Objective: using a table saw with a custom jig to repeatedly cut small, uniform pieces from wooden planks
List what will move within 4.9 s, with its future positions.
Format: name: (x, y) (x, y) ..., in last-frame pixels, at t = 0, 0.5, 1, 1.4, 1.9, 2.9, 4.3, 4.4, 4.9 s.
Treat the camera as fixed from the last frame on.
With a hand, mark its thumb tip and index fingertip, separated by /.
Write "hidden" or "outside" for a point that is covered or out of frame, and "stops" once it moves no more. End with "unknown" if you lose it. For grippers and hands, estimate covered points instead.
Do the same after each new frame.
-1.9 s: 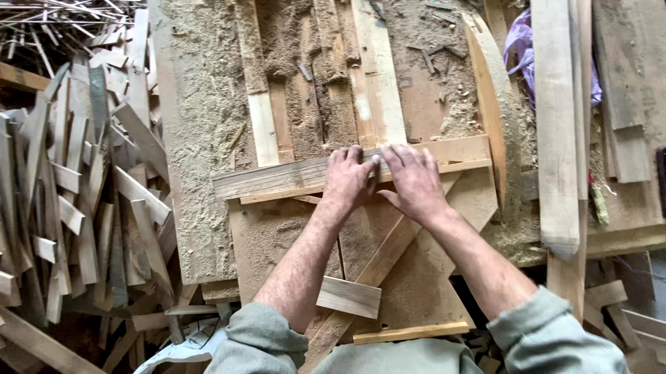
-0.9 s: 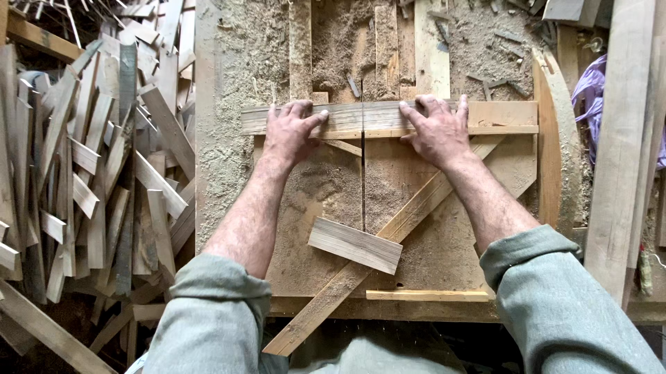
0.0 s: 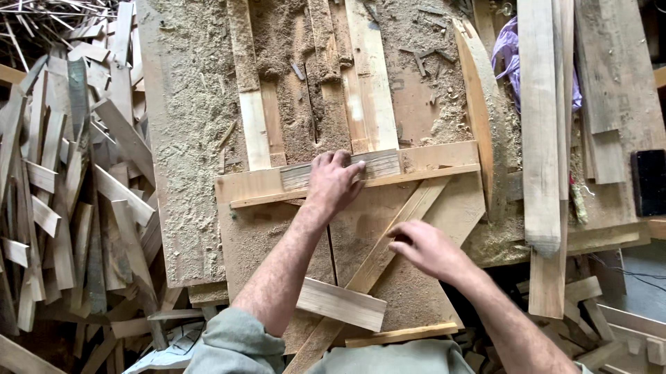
wooden crosscut sled jig: (354, 237) (354, 237) (350, 191) (349, 169) (359, 243) stops
short pale wood piece: (338, 312) (338, 312) (338, 312) (338, 312) (338, 312) (295, 279) hidden hidden hidden
short pale wood piece: (341, 302) (341, 302) (341, 302) (341, 302) (341, 302) (304, 284) hidden hidden hidden
grey grained wooden slat: (340, 169) (345, 169) (337, 125) (337, 98) (359, 203) (311, 289) hidden hidden hidden
long pale plank with dark pointed tip: (539, 114) (539, 114) (539, 114) (539, 114) (539, 114) (539, 114) (539, 102) (533, 96) (525, 121)
left hand: (360, 185)/(362, 171) (343, 198)/(340, 173) (291, 164)/(293, 143) (290, 133)/(290, 124) (303, 183)/(296, 165) (313, 300)/(298, 293) (295, 326)/(299, 312) (304, 317)/(307, 302) (419, 267)/(421, 253)
right hand: (394, 248)/(392, 238) (367, 188)/(355, 154) (365, 143)/(348, 115) (363, 121)/(346, 95) (373, 203)/(377, 196) (332, 302)/(323, 275) (533, 255)/(574, 246) (526, 238)/(579, 225) (506, 273)/(503, 241)

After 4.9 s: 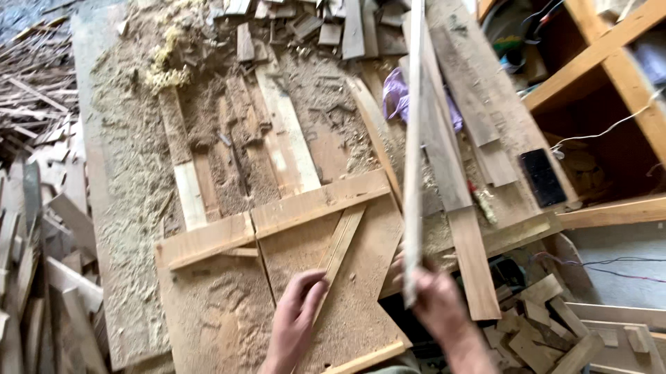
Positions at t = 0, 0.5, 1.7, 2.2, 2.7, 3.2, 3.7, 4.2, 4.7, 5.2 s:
wooden crosscut sled jig: (291, 283) (291, 283) (291, 283) (291, 283) (294, 270) (282, 221) (288, 244) (286, 265) stops
long pale plank with dark pointed tip: (414, 145) (421, 167) (114, 276) (129, 269) (129, 271) (124, 224) (132, 243) (127, 265) (184, 247) (200, 244)
left hand: (323, 286)/(327, 273) (324, 282)/(315, 229) (169, 235)/(162, 245) (218, 256)/(208, 222) (221, 257)/(223, 225) (211, 210)/(214, 180) (220, 233)/(222, 202) (224, 253)/(224, 226) (295, 222)/(290, 204) (293, 221)/(293, 203)
right hand: (408, 277)/(404, 249) (424, 239)/(407, 204) (267, 226)/(260, 213) (265, 237)/(254, 223) (317, 219)/(312, 211) (306, 175)/(304, 167) (305, 195)/(307, 192) (250, 226)/(262, 221) (346, 157)/(343, 152) (294, 212)/(277, 182)

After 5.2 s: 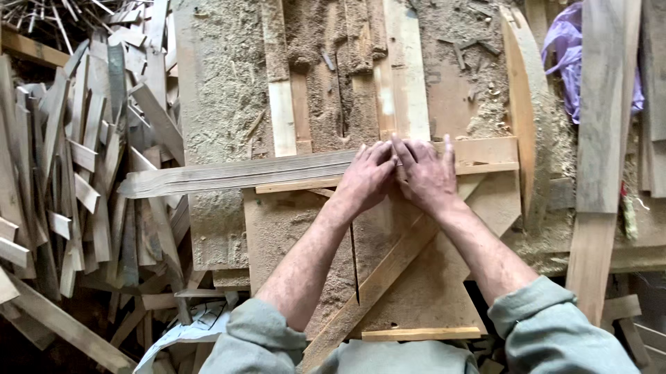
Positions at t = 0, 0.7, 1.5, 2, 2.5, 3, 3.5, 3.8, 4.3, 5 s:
wooden crosscut sled jig: (379, 229) (375, 163) (380, 233) (380, 233) (380, 233) (376, 165) (380, 214) (381, 222) (381, 222) (377, 183)
long pale plank with dark pointed tip: (276, 171) (272, 108) (238, 179) (315, 169) (317, 168) (311, 104) (274, 156) (302, 166) (352, 159) (347, 116)
short grooved wood piece: hidden (383, 93) (373, 209) (344, 273) stops
short grooved wood piece: hidden hidden hidden hidden hidden (385, 96) (388, 147) (358, 250) (342, 234) (342, 234)
left hand: (393, 181)/(398, 160) (297, 133)/(304, 104) (306, 189)/(310, 174) (387, 178)/(388, 170) (333, 196)/(331, 163) (298, 135)/(304, 109) (295, 182)/(307, 156) (332, 181)/(334, 167) (385, 174)/(389, 160) (306, 152)/(312, 120)
right hand: (399, 172)/(393, 134) (394, 108)/(383, 83) (394, 211)/(393, 203) (430, 243)/(429, 230) (394, 180)/(384, 149) (397, 112)/(380, 83) (393, 150)/(393, 132) (376, 243)/(377, 235) (409, 189)/(410, 161) (395, 133)/(387, 100)

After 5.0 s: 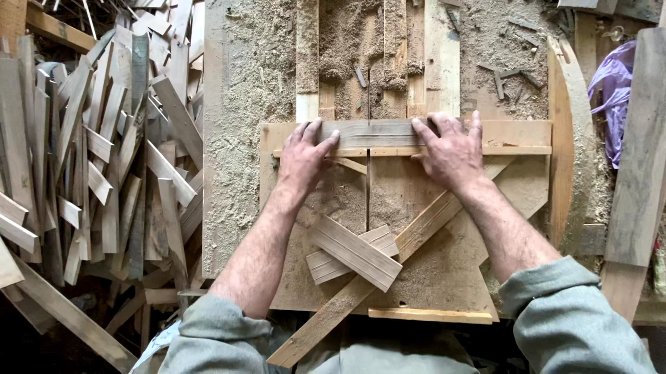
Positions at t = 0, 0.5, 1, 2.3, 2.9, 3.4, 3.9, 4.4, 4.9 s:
wooden crosscut sled jig: (398, 208) (397, 215) (396, 262) stops
long pale plank with dark pointed tip: (373, 134) (330, 145) (333, 230) hidden hidden hidden hidden hidden hidden
short grooved wood piece: (352, 256) (352, 256) (352, 256) (331, 293) (323, 316) outside hidden hidden hidden
short grooved wood piece: (356, 252) (356, 252) (356, 252) (334, 279) (321, 309) outside hidden hidden hidden
short grooved wood piece: hidden (413, 144) (380, 323) (343, 305) (314, 320) outside hidden hidden hidden
dark grey-brown plank: (640, 148) (640, 148) (640, 148) (640, 148) (640, 148) (640, 148) (640, 148) (637, 159) (627, 190)
left hand: (326, 167)/(336, 136) (335, 170)/(333, 146) (336, 239)/(328, 236) (332, 325)/(336, 313) (329, 343)/(318, 334) outside outside/(284, 368) (336, 342)/(341, 329) (417, 328)/(421, 316)
right hand: (421, 156)/(416, 122) (421, 155)/(415, 127) (392, 310)/(390, 295) (354, 320)/(355, 281) (334, 345)/(334, 315) outside (537, 351)/(550, 329) (591, 265)/(637, 251) (577, 351)/(595, 309)

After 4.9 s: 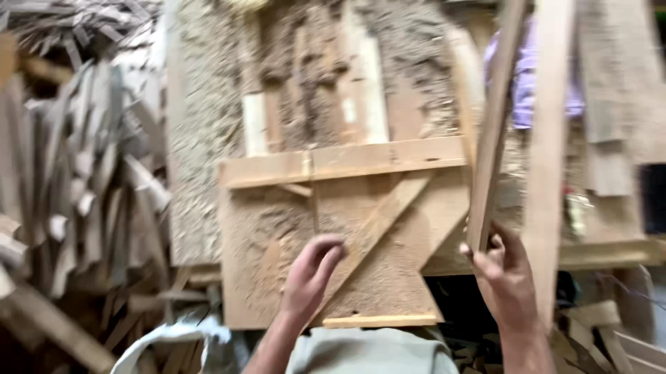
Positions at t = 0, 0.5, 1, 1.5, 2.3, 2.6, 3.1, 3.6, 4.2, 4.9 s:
wooden crosscut sled jig: (341, 223) (341, 223) (341, 223) (341, 223) (343, 194) (340, 163) (339, 224) (336, 222) (340, 213) (344, 184)
dark grey-brown plank: (495, 119) (231, 188) (219, 168) (219, 168) (224, 143) (224, 116) (224, 171) (297, 166) (300, 155) (297, 129)
left hand: (338, 250)/(343, 242) (223, 200)/(212, 200) (224, 177)/(215, 182) (245, 171)/(228, 168) (285, 167)/(291, 135) (283, 138)/(290, 107) (290, 191)/(295, 162) (374, 173)/(369, 161) (272, 185)/(275, 153) (272, 154)/(278, 126)
right hand: (473, 255)/(484, 219) (319, 189)/(335, 178) (313, 180)/(310, 164) (317, 180)/(307, 165) (375, 152)/(377, 143) (370, 119)/(372, 111) (377, 176)/(376, 171) (394, 191)/(401, 170) (367, 163)/(350, 139) (351, 130)/(349, 105)

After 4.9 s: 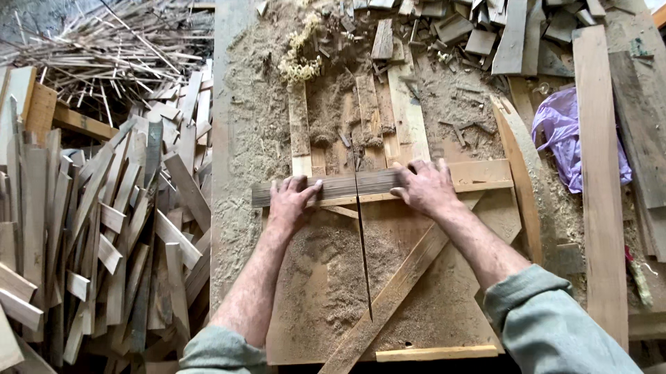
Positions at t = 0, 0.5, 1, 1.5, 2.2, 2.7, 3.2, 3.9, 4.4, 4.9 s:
wooden crosscut sled jig: (390, 247) (391, 296) (391, 296) (390, 267) (389, 268) (395, 302) stops
dark grey-brown plank: (338, 188) (346, 232) (379, 226) (379, 198) (381, 197) (369, 338) (409, 345) outside outside hidden
short dark brown wood piece: (395, 181) (370, 347) (363, 335) (363, 335) (363, 335) (361, 358) (408, 359) outside outside hidden
small dark wood offcut: hidden hidden hidden hidden (340, 201) (341, 233) (355, 302) hidden hidden hidden
left hand: (313, 214)/(320, 187) (359, 247)/(363, 227) (395, 247)/(394, 227) (324, 234)/(329, 209) (330, 231)/(331, 210) (328, 238)/(322, 232) (337, 308)/(339, 299) outside/(364, 344) outside outside
right hand: (396, 191)/(393, 167) (391, 317)/(391, 311) (402, 255)/(392, 213) (400, 215)/(387, 188) (394, 208)/(390, 181) (369, 350)/(379, 323) (407, 345)/(397, 330) outside/(426, 332) outside outside

